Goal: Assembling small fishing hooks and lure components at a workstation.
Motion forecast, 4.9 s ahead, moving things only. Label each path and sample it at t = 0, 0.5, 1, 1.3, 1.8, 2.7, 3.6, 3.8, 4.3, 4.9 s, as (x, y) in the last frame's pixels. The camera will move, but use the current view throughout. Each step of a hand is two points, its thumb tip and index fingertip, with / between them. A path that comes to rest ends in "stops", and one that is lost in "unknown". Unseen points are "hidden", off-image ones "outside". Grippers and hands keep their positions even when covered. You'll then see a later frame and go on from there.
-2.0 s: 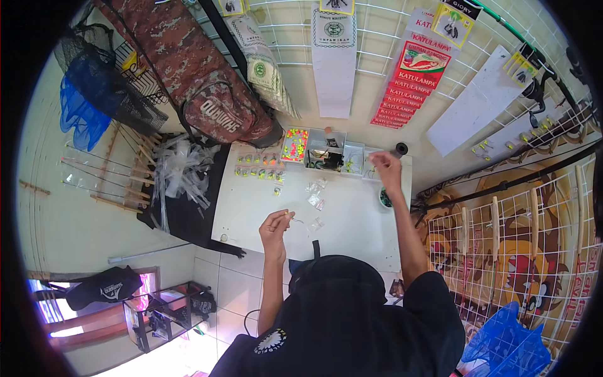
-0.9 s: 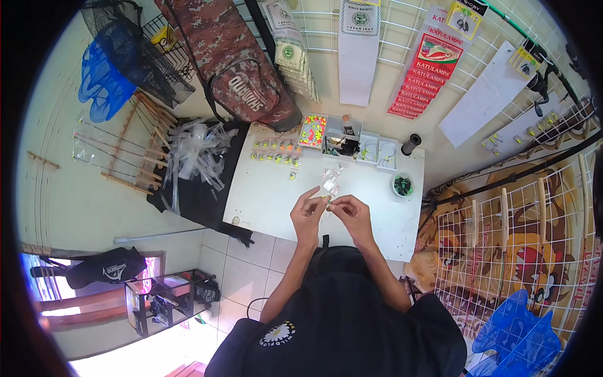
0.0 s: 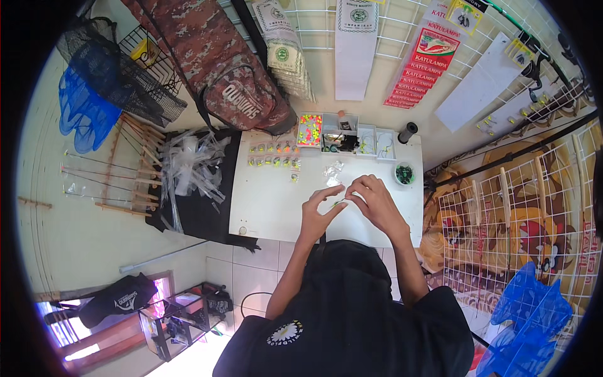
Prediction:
fishing hook rig with yellow beads: (342, 200) (347, 197) (338, 187) (347, 192) (351, 196) (350, 196) (351, 197) (351, 198) (346, 202) (345, 206)
left hand: (345, 205)/(340, 187) (346, 203)/(344, 198) (337, 191)/(336, 189) (345, 198)/(344, 196) (338, 194)/(337, 181) (341, 202)/(346, 192) (346, 204)/(350, 193) (345, 202)/(349, 190) (343, 190)/(341, 178) (343, 194)/(337, 186)
right hand: (351, 199)/(352, 194) (355, 195)/(357, 191) (368, 187)/(369, 185) (349, 196)/(348, 193) (353, 197)/(354, 195) (351, 203)/(355, 196) (356, 203)/(361, 198) (357, 200)/(362, 197) (346, 198)/(348, 190) (343, 202)/(342, 200)

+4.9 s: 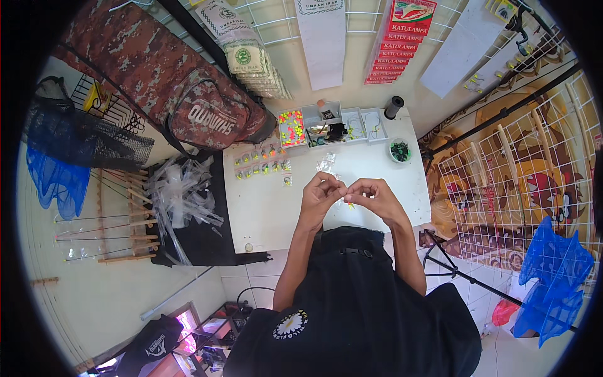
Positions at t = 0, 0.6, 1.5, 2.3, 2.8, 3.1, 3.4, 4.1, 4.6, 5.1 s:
fishing hook rig with yellow beads: (350, 203) (344, 196) (363, 193) (381, 199) (378, 197) stops
small clear plastic bag: (338, 202) (338, 202) (338, 202) (348, 195) (354, 191) (370, 193) stops
left hand: (345, 190)/(336, 184) (345, 189)/(338, 186) (343, 186)/(340, 181) (347, 204)/(340, 192) (357, 199)/(350, 180) (368, 203)/(361, 182) (374, 205)/(370, 186) (373, 203)/(367, 184) (372, 202)/(367, 185) (374, 205)/(370, 188)
right hand: (346, 199)/(345, 197) (346, 196)/(348, 191) (366, 193)/(366, 191) (388, 198)/(388, 197) (383, 195)/(385, 195) stops

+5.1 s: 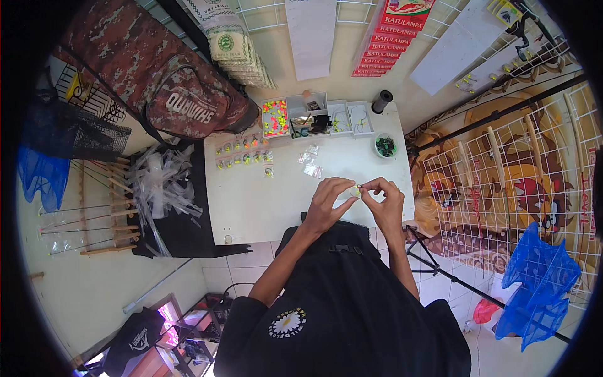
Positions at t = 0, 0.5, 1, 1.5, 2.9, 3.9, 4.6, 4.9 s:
fishing hook rig with yellow beads: (357, 189) (355, 191) (353, 191) (349, 195) (346, 193) (347, 193) (327, 170) (323, 172)
small clear plastic bag: (355, 191) (354, 192) (353, 192) (349, 195) (346, 193) (347, 192) (327, 170) (328, 168)
left hand: (355, 200)/(352, 183) (355, 200)/(352, 184) (354, 200)/(351, 184) (354, 202)/(352, 186) (353, 199)/(349, 181) (352, 199)/(350, 183) (302, 177)/(296, 167) (298, 190)/(291, 180)
right hand: (364, 191)/(367, 189) (360, 191)/(362, 186) (366, 191)/(362, 186) (357, 198)/(355, 191) (375, 195)/(365, 188) (369, 199)/(356, 187) (354, 186)/(351, 178) (331, 181)/(323, 165)

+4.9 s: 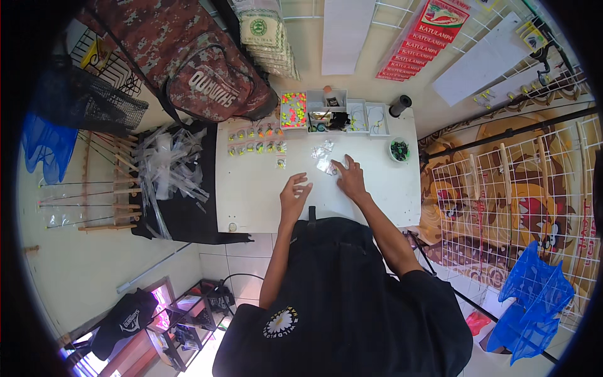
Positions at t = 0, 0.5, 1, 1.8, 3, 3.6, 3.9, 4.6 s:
fishing hook rig with yellow beads: (339, 168) (333, 171) (340, 181) (347, 190) (370, 222) (364, 224) (331, 223) (266, 187)
small clear plastic bag: (343, 165) (331, 169) (344, 179) (349, 189) (372, 220) (366, 223) (331, 221) (266, 184)
left hand: (310, 184)/(304, 173) (324, 188)/(314, 170) (346, 189)/(340, 163) (352, 195)/(352, 175) (364, 208)/(362, 204) (356, 210)/(353, 209) (328, 209)/(326, 207) (271, 178)/(272, 178)
right hand: (342, 179)/(336, 162) (337, 176)/(337, 162) (345, 187)/(342, 170) (355, 191)/(354, 185) (373, 207)/(379, 195) (364, 209)/(368, 197) (336, 206)/(337, 192) (279, 180)/(284, 171)

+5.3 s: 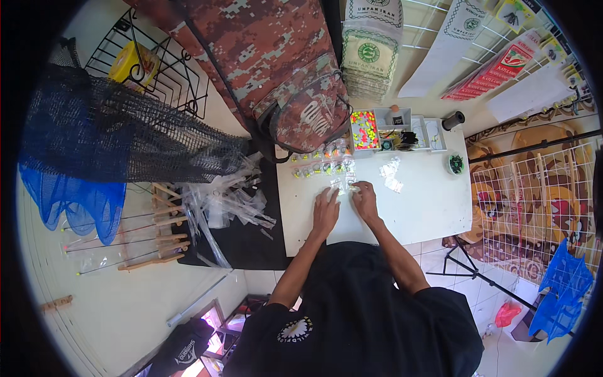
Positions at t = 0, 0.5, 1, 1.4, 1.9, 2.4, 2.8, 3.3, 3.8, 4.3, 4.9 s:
small clear plastic bag: hidden hidden hidden hidden hidden hidden hidden hidden (379, 173) (377, 168) (374, 161)
left hand: (338, 205)/(336, 189) (342, 207)/(340, 188) (342, 206)/(341, 187) (342, 205)/(341, 185) (344, 214)/(343, 191) (364, 210)/(366, 189) (385, 199)/(392, 184) (385, 187)/(384, 171) (381, 183)/(380, 173) (381, 172)/(378, 160) (376, 163)/(375, 160)
right hand: (354, 195)/(353, 184) (352, 204)/(350, 184) (352, 204)/(350, 184) (351, 204)/(349, 182) (359, 207)/(359, 187) (390, 215)/(391, 197) (423, 217)/(428, 202) (439, 214)/(440, 200) (441, 208)/(439, 199) stops

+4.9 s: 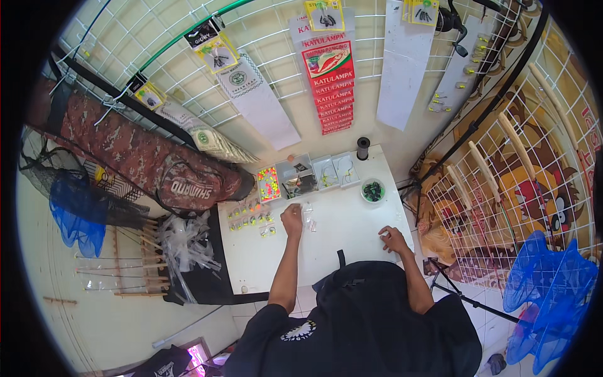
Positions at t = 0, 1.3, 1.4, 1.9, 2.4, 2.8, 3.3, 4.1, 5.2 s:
small clear plastic bag: (298, 206) (350, 223) (351, 225) (353, 234) (349, 235) (344, 227) stops
left hand: (299, 208)/(299, 205) (354, 229)/(348, 220) (354, 232)/(349, 223) (352, 240)/(351, 232) (346, 234)/(342, 225) (344, 232)/(341, 223) (344, 233)/(338, 222) (342, 234)/(336, 226) (346, 238)/(344, 228)
right hand: (380, 238)/(380, 234) (350, 223)/(353, 222) (351, 225)/(354, 224) (352, 236)/(354, 236) (351, 236)/(354, 236) (347, 227)/(351, 224) (346, 228)/(348, 224) (343, 231)/(345, 227) (349, 229)/(351, 225)

